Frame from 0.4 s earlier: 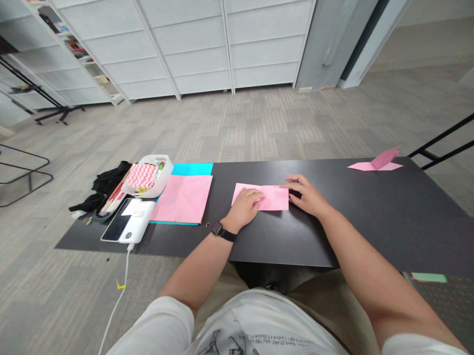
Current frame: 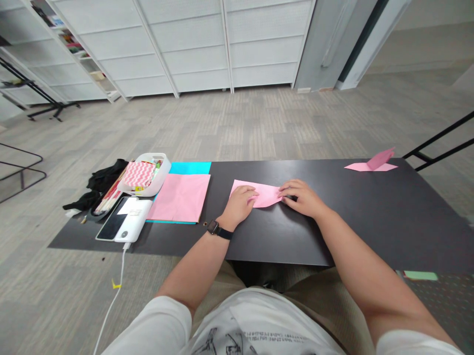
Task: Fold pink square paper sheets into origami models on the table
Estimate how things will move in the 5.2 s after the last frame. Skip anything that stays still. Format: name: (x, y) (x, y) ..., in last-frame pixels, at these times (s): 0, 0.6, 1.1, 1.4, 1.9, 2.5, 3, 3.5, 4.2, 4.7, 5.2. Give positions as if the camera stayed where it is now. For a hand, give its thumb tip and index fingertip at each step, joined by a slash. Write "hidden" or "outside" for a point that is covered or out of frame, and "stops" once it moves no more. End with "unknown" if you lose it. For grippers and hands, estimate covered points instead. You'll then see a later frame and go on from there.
left hand: (254, 199)/(260, 196) (261, 203)/(267, 204) (264, 207)/(267, 205) (264, 207)/(266, 205) (266, 209)/(270, 197) (268, 210)/(271, 203) (268, 208)/(273, 202) (263, 203)/(268, 198) stops
right hand: (282, 198)/(277, 199) (283, 194)/(284, 196) (283, 193)/(284, 196) (282, 192)/(283, 194) (281, 191)/(280, 191) (280, 190)/(278, 188) (280, 188)/(278, 186) (273, 202)/(268, 203) (272, 206)/(267, 208) (282, 191)/(278, 191) (288, 185)/(285, 184)

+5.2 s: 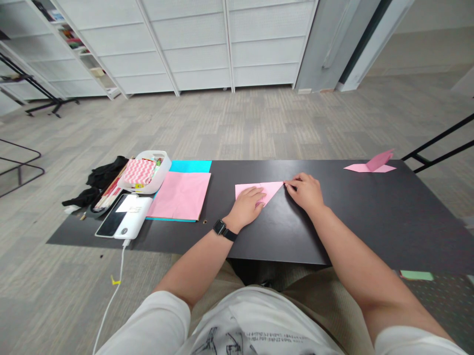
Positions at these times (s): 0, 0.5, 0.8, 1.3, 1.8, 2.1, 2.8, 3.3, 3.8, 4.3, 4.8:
partly folded pink origami paper: (260, 193) (261, 193) (260, 193) (260, 194) (260, 194) (260, 193) (266, 188) (266, 188) (267, 188) (265, 186) (294, 174)
left hand: (262, 203)/(267, 196) (261, 199)/(268, 196) (263, 204)/(267, 196) (264, 204)/(267, 196) (264, 204)/(267, 196) (263, 204)/(267, 195) (257, 202)/(256, 190) (257, 198)/(257, 194) (259, 197)/(259, 188) (258, 194)/(256, 176) (269, 202)/(265, 187)
right hand: (288, 184)/(285, 183) (272, 206)/(265, 207) (272, 207)/(267, 207) (281, 191)/(278, 190) (287, 184)/(285, 184) (278, 194)/(269, 191) (281, 193)/(273, 189) (276, 196)/(269, 191) (281, 196)/(269, 190) (272, 196)/(267, 187) (291, 182)/(293, 177)

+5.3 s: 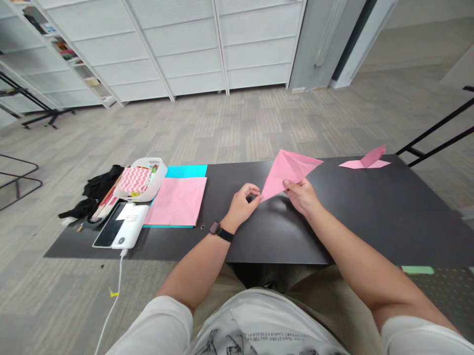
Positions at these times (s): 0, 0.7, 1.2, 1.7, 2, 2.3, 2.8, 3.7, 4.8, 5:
partly folded pink origami paper: (288, 172) (266, 194) (264, 194) (264, 194) (263, 194) (260, 188) stops
left hand: (260, 197)/(258, 192) (248, 195)/(252, 192) (252, 201)/(260, 195) (263, 200)/(260, 192) (264, 207)/(260, 191) (260, 201)/(257, 188) stops
right hand: (284, 181)/(287, 177) (280, 193)/(274, 190) (290, 195)/(274, 190) (290, 188)/(279, 185) (289, 176)/(286, 172) (285, 171)/(281, 167) (278, 187)/(273, 188) (275, 182)/(272, 184) (269, 180)/(267, 182) (268, 181)/(267, 181)

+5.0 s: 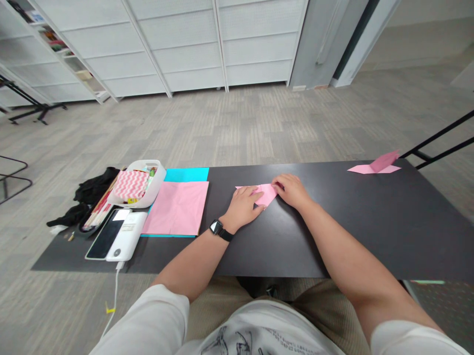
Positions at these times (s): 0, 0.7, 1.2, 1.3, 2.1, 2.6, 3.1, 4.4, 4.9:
left hand: (265, 207)/(264, 195) (264, 205)/(265, 194) (261, 201)/(265, 193) (261, 201)/(265, 193) (265, 206)/(266, 193) (265, 206)/(265, 193) (264, 203)/(265, 193) (258, 200)/(265, 192) (268, 213)/(274, 202)
right hand: (274, 186)/(273, 187) (269, 195)/(268, 195) (265, 203)/(268, 203) (264, 205)/(268, 205) (269, 196)/(274, 197) (282, 181)/(286, 185) (283, 181)/(286, 184) (267, 202)/(270, 204) (273, 192)/(271, 190)

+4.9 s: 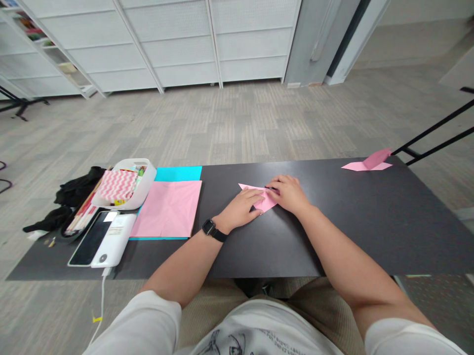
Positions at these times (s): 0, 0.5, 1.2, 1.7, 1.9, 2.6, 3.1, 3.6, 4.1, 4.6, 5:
partly folded pink origami paper: (264, 197) (264, 182) (263, 185) (263, 184) (264, 189) (262, 194) (259, 200) (266, 191) (264, 204) stops
left hand: (262, 213)/(269, 201) (255, 195)/(246, 175) (249, 190)/(249, 192) (249, 189)/(251, 188) (251, 187)/(252, 185) (248, 182)/(248, 184) (248, 183)/(245, 181) (247, 184)/(244, 175) (252, 195)/(253, 190) (251, 194)/(258, 186) (252, 198)/(262, 191)
right hand: (268, 191)/(266, 189) (277, 180)/(277, 182) (268, 195)/(267, 188) (269, 194)/(264, 192) (271, 192)/(265, 194) (273, 192)/(262, 190) (274, 186)/(272, 175) (275, 180)/(273, 176) (271, 186)/(268, 180) (264, 195)/(259, 188) (264, 196)/(259, 189)

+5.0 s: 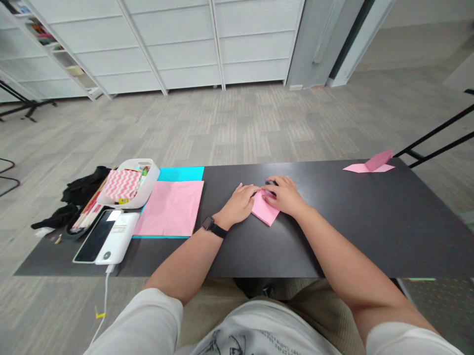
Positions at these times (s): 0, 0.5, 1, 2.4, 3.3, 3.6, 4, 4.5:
right hand: (265, 197)/(260, 190) (265, 196)/(259, 190) (265, 194)/(260, 187) (262, 193)/(261, 187) (265, 192)/(254, 189) (271, 192)/(257, 190) (280, 195)/(263, 194) (291, 204)/(271, 201)

